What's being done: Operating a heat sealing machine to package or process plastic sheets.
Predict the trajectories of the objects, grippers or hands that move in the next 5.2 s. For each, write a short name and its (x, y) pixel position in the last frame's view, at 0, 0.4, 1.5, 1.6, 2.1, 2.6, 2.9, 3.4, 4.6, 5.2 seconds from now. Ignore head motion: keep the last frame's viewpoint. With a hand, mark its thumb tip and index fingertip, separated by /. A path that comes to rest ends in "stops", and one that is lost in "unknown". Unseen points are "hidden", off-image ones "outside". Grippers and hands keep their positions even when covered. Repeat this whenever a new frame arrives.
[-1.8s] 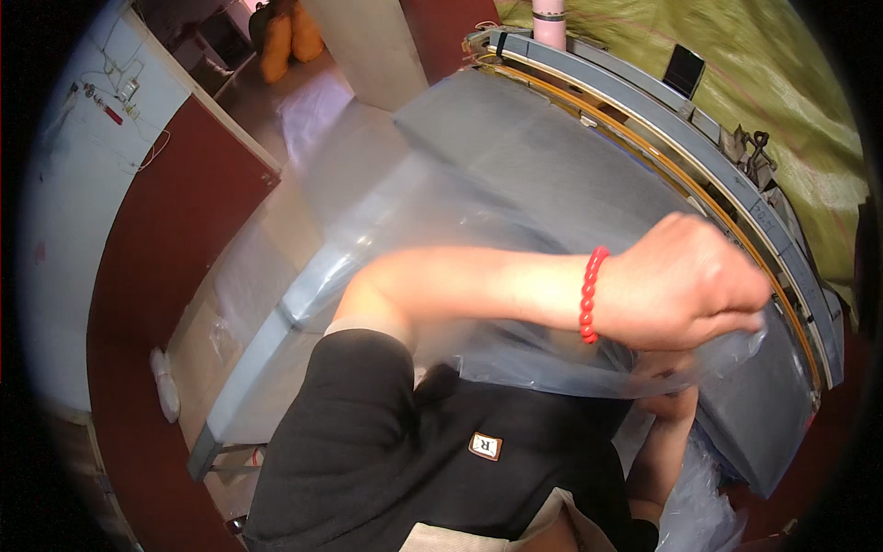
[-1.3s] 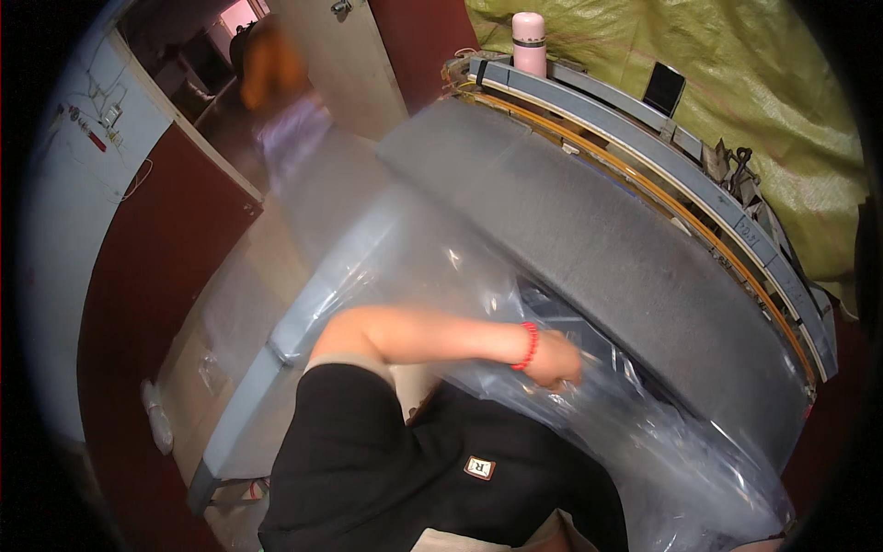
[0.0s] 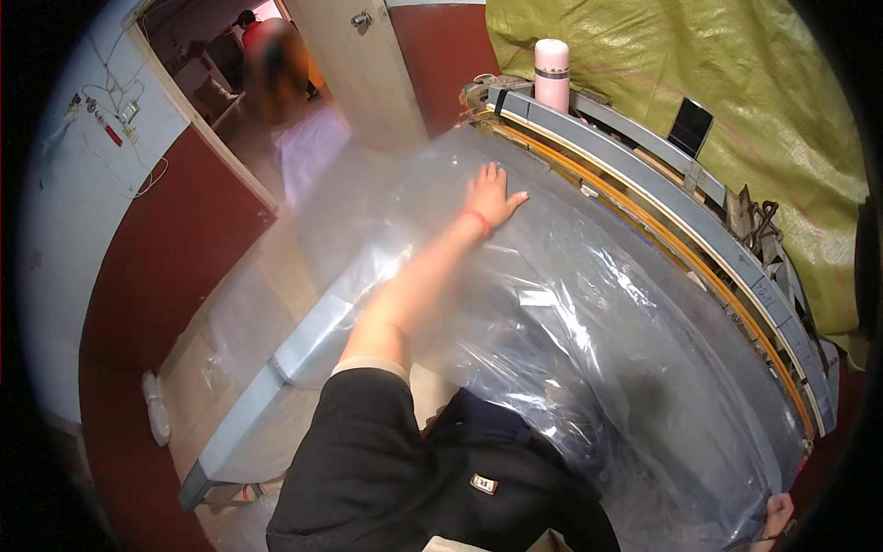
large clear plastic sheet: (545, 310) (551, 314) (586, 324) (491, 290) (423, 318) (387, 346) (401, 352) (526, 356) (688, 406) (668, 399)
left hand: (522, 196)/(501, 173) (511, 182)/(491, 160) (422, 143)/(413, 137) (406, 155)/(397, 140) (270, 394)/(259, 397) (216, 387)/(219, 387) (316, 241)/(319, 242) (326, 15)/(331, 7) (599, 253)/(598, 255) (514, 302)/(537, 296)
right hand: (778, 496)/(778, 498) (790, 441)/(798, 424) (768, 436)/(781, 435) (781, 438)/(789, 433) (796, 353)/(810, 336) (800, 342)/(810, 329) (622, 296)/(625, 256) (570, 462)/(576, 450) (790, 446)/(786, 455) (788, 435)/(789, 438)

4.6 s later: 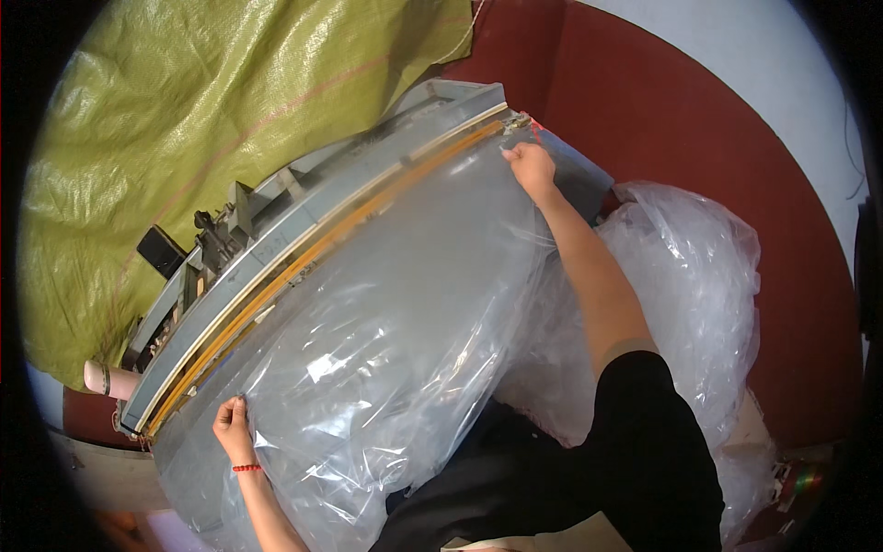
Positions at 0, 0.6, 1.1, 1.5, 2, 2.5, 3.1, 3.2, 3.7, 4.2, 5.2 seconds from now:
large clear plastic sheet: (393, 331) (371, 367) (287, 485) (328, 441) (334, 433) (352, 428) (344, 368) (345, 364) (342, 370) (319, 416) (356, 432)
left hand: (239, 399)/(241, 399) (263, 498)/(259, 479) (148, 550)/(148, 551) (208, 471)/(192, 459) (194, 442)/(190, 450) (190, 441)/(185, 439) (157, 426)/(162, 433) (156, 423)/(161, 430) (157, 430)/(159, 430) (160, 447)/(157, 447) (288, 533)/(286, 530)
right hand: (506, 156)/(517, 158) (496, 155)/(502, 151) (506, 144)/(513, 138) (539, 139)/(546, 134) (588, 130)/(591, 128) (610, 145)/(615, 142) (497, 124)/(502, 127) (495, 125)/(502, 129) (511, 121)/(513, 122) (327, 155)/(331, 141) (554, 158)/(562, 153)

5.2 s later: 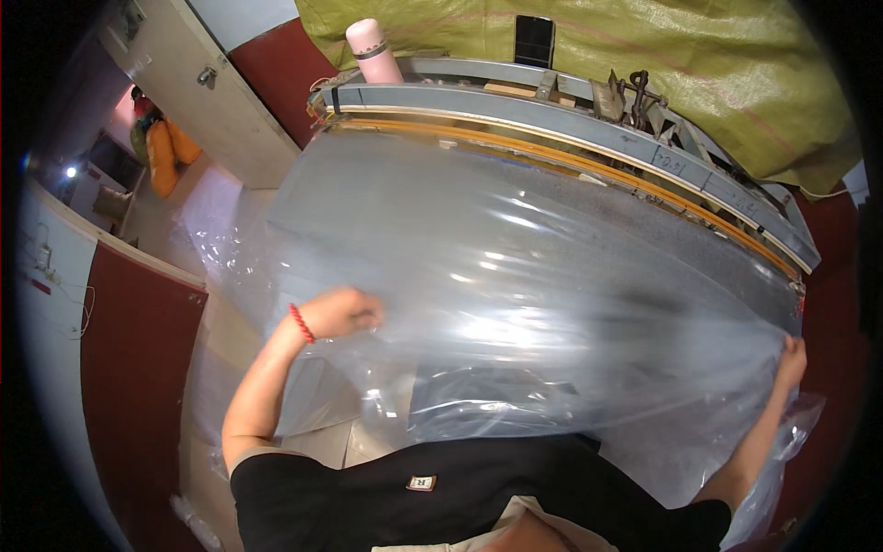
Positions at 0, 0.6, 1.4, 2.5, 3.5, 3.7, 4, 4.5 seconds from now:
large clear plastic sheet: (538, 324) (523, 321) (579, 301) (578, 272) (527, 307) (543, 326) (558, 322) (547, 341)
left hand: (375, 319)/(375, 315) (391, 172)/(390, 168) (328, 136)/(326, 142) (338, 129)/(338, 132) (416, 268)/(420, 262) (423, 317)/(429, 315) (414, 194)/(419, 174) (458, 247)/(460, 217)
right hand: (791, 335)/(795, 338) (813, 403)/(812, 407) (802, 304)/(800, 309) (806, 275)/(808, 280) (657, 242)/(661, 245) (769, 326)/(770, 332) (798, 370)/(796, 379) (794, 380)/(793, 386)

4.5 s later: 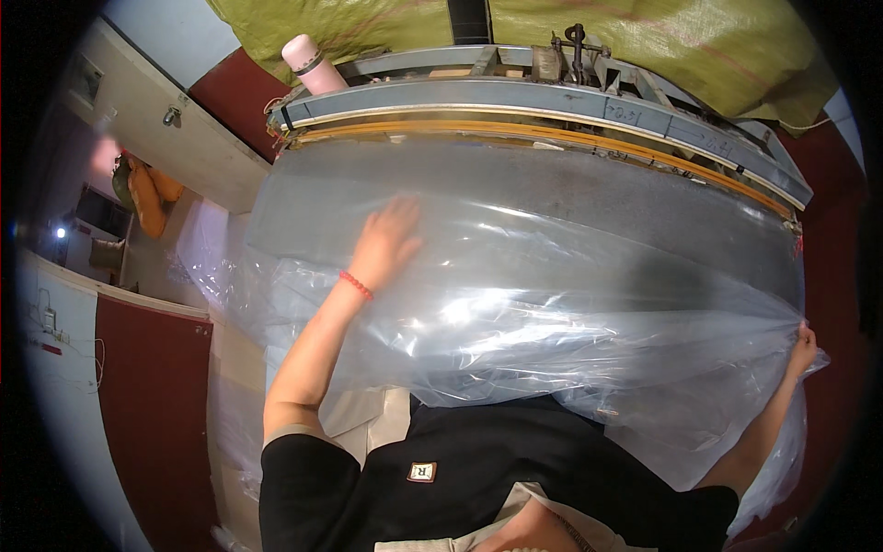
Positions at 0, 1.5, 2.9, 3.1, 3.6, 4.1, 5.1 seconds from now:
large clear plastic sheet: (531, 317) (559, 259) (546, 323) (530, 318) (524, 299) (506, 261) (539, 305)
left hand: (420, 237)/(418, 208) (320, 143)/(321, 141) (495, 196)/(489, 197) (495, 190)/(494, 187) (382, 364)/(391, 357) (258, 137)/(244, 137) (415, 175)/(410, 172)
right hand: (804, 324)/(804, 329) (779, 208)/(780, 211) (531, 203)/(519, 195) (519, 186)/(507, 190) (758, 210)/(755, 206) (800, 272)/(796, 275) (829, 354)/(828, 352)

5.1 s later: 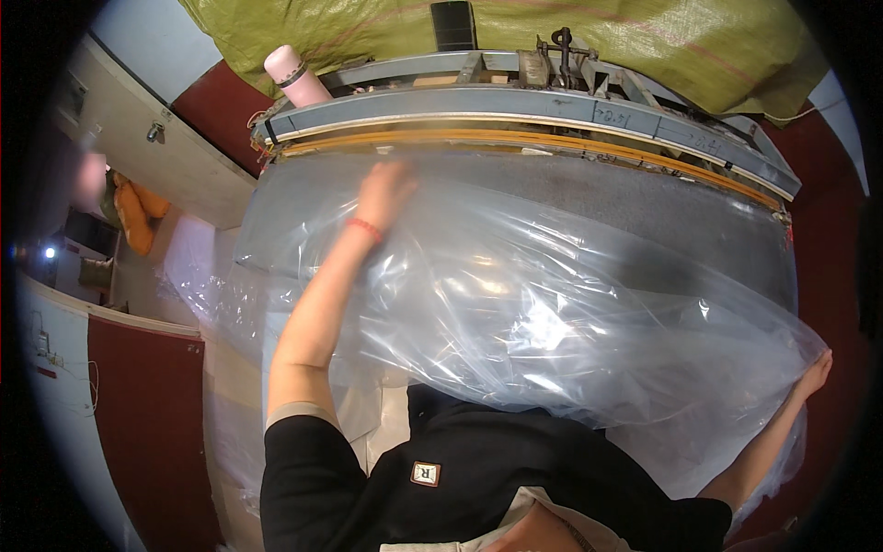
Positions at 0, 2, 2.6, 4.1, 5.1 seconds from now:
large clear plastic sheet: (538, 310) (475, 276) (534, 310) (571, 329) (552, 273)
left hand: (412, 183)/(407, 181) (256, 227)/(257, 223) (446, 328)/(460, 323) (470, 166)/(458, 158) (343, 141)/(340, 147)
right hand: (829, 348)/(829, 346) (597, 186)/(604, 190) (746, 295)/(750, 305) (767, 378)/(768, 387) (751, 188)/(751, 190)

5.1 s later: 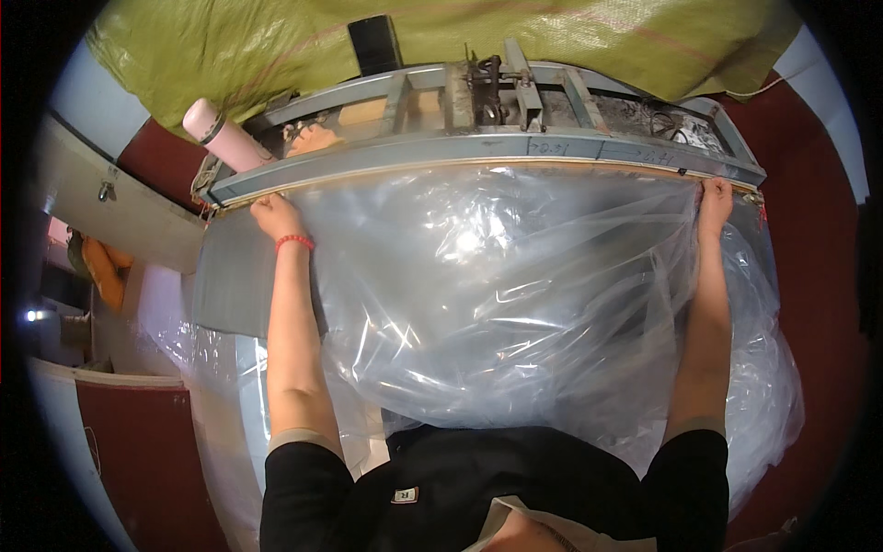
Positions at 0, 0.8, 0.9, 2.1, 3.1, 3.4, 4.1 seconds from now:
large clear plastic sheet: (504, 304) (535, 350) (539, 332) (399, 327) (420, 291) stops
left hand: (274, 188)/(273, 194) (429, 292)/(427, 288) (443, 298)/(441, 295) (130, 293)/(124, 290) (229, 256)/(211, 238) (224, 289)/(205, 281) (221, 251)/(209, 245)
right hand: (709, 178)/(710, 180) (689, 380)/(691, 382) (692, 374)/(694, 377) (736, 223)/(731, 228) (764, 250)/(770, 254) (759, 244)/(765, 247) (758, 244)/(762, 249)

